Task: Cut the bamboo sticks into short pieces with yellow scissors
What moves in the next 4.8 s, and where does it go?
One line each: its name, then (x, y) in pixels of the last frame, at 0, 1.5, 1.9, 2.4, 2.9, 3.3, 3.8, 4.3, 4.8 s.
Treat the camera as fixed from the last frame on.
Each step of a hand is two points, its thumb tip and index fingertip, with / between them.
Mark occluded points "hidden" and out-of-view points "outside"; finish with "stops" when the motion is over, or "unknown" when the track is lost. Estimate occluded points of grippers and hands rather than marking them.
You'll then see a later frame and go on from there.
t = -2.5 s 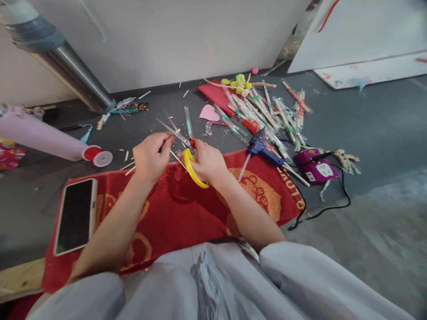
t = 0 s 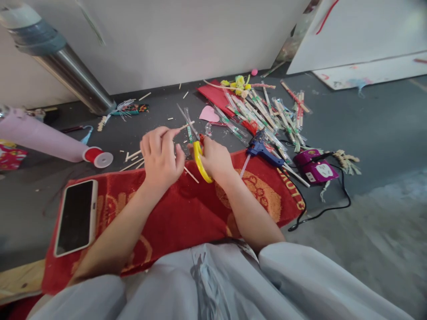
yellow and red handled scissors: (196, 144) (193, 147) (190, 147) (187, 150) (187, 149) (188, 150) (188, 150) (189, 150) (197, 143)
long bamboo stick: (167, 136) (125, 168) (125, 165) (165, 130) (169, 136) (171, 136) (171, 136) (170, 137) (151, 132)
left hand: (182, 147)/(181, 133) (154, 146)/(156, 137) (157, 144)/(159, 141) (165, 136)/(169, 139) (172, 140)/(175, 143) (171, 142)/(172, 149) (172, 141)/(173, 148) (169, 141)/(173, 137) (201, 168)/(186, 129)
right hand: (186, 144)/(200, 148) (185, 148)/(197, 159) (183, 151)/(198, 159) (177, 156)/(194, 150) (175, 158)/(191, 150) (174, 161)/(191, 152) (174, 158)/(190, 151) (178, 153)/(192, 157) (184, 142)/(190, 155)

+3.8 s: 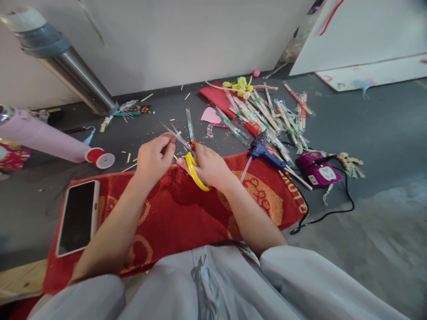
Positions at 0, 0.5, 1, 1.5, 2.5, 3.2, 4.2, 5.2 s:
yellow and red handled scissors: (189, 151) (190, 152) (199, 145) (191, 147) hidden (214, 136) (220, 132) (227, 131)
long bamboo stick: (172, 138) (171, 138) (152, 133) (142, 142) hidden (224, 97) (228, 91) (245, 81)
left hand: (173, 143)/(174, 149) (170, 142)/(174, 138) (202, 170)/(188, 131) (208, 184)/(194, 136) (197, 157)/(196, 139) (153, 115)/(154, 115) (154, 111)/(153, 112) (184, 152)/(181, 154)
right hand: (176, 160)/(191, 153) (179, 154)/(193, 158) (186, 144)/(191, 156) (177, 151)/(187, 155) unknown

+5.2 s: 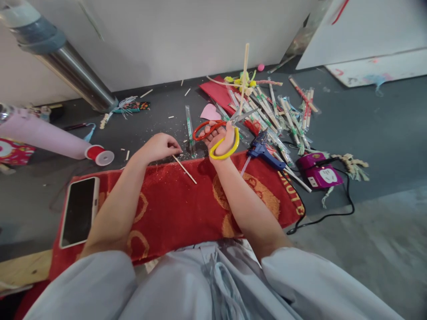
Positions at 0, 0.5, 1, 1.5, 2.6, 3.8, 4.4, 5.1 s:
yellow and red handled scissors: (225, 131) hidden hidden hidden (204, 132) (185, 152) stops
long bamboo stick: (244, 78) hidden hidden hidden (166, 113) (148, 144) (164, 139) (165, 140)
left hand: (181, 151)/(179, 152) (181, 151)/(180, 153) (182, 150)/(184, 151) (181, 152)/(183, 153) (186, 151)/(193, 152) (154, 142)/(161, 144) (163, 143)/(172, 142) (165, 142)/(173, 139)

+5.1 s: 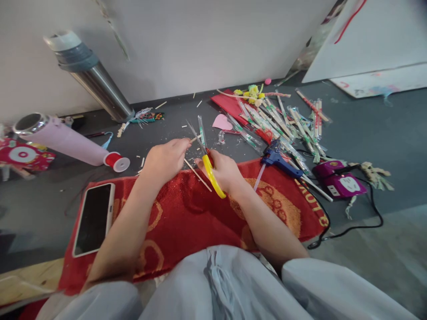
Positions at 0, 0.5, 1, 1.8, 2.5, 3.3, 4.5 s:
yellow and red handled scissors: (205, 157) (220, 147) (214, 149) (212, 150) (214, 150) (202, 157) (212, 149)
long bamboo stick: (183, 147) (170, 126) (169, 130) (165, 133) (166, 134) (185, 144) (173, 140)
left hand: (184, 148)/(190, 146) (228, 173)/(209, 138) unknown
right hand: (194, 160)/(205, 164) (209, 144)/(206, 161) (198, 155)/(195, 155) (198, 151)/(198, 162) (202, 148)/(201, 160) (192, 162)/(204, 153) (201, 151)/(206, 159)

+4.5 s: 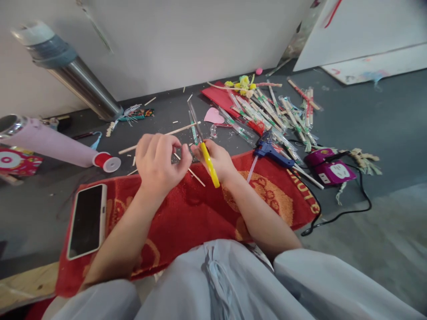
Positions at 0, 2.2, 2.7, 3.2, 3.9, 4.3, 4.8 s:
yellow and red handled scissors: (202, 144) (199, 144) (195, 139) (186, 145) (187, 148) stops
long bamboo stick: (160, 137) (150, 130) (154, 133) (158, 136) (163, 134) stops
left hand: (184, 145)/(181, 147) (218, 174)/(195, 132) (211, 165)/(204, 147) (164, 135)/(164, 130) (162, 138)/(168, 138) (163, 137)/(167, 142) (165, 140)/(171, 143)
right hand: (190, 146)/(197, 154) (187, 152)/(186, 151) unknown

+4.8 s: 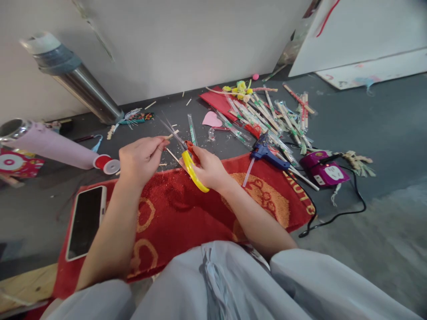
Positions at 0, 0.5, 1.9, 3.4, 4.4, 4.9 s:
yellow and red handled scissors: (185, 151) (194, 144) (192, 146) (190, 151) (193, 147) (196, 144)
long bamboo stick: (164, 140) (149, 139) (145, 138) (167, 140) (154, 141) (149, 134)
left hand: (163, 143)/(169, 145) (183, 151)/(178, 142) (208, 180)/(187, 137) (167, 145)/(175, 140) (176, 150)/(177, 148) (206, 168)/(193, 137)
right hand: (178, 160)/(186, 160) (185, 150)/(190, 161) (182, 151)/(187, 160) (179, 164)/(189, 152) (182, 152)/(193, 162) (188, 147)/(186, 158)

